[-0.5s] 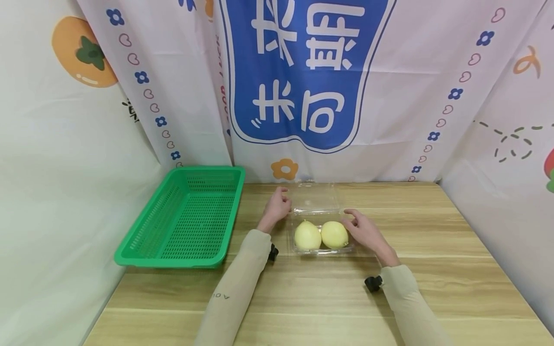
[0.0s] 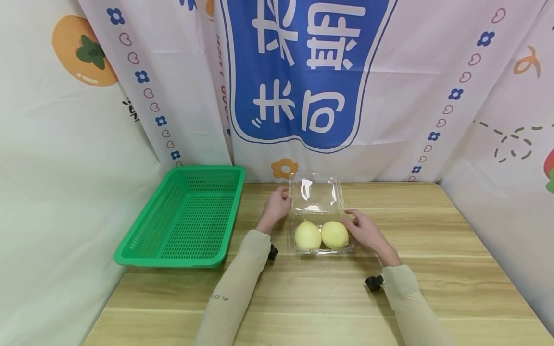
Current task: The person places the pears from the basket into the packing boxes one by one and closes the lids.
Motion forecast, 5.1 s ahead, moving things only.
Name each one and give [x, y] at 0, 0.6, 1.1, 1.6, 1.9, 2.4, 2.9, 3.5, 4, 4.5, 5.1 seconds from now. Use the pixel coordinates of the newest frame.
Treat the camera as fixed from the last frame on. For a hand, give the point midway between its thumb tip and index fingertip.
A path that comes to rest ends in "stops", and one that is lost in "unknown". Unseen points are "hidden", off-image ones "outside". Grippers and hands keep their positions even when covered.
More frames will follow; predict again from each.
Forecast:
left hand: [282, 193] [283, 195] [284, 201] [284, 208] [284, 213] [284, 218] [283, 220] [285, 224] [287, 233] [287, 232] [286, 226]
right hand: [335, 215] [336, 215] [340, 216] [341, 215] [344, 212] [345, 209] [343, 213] [342, 217] stops

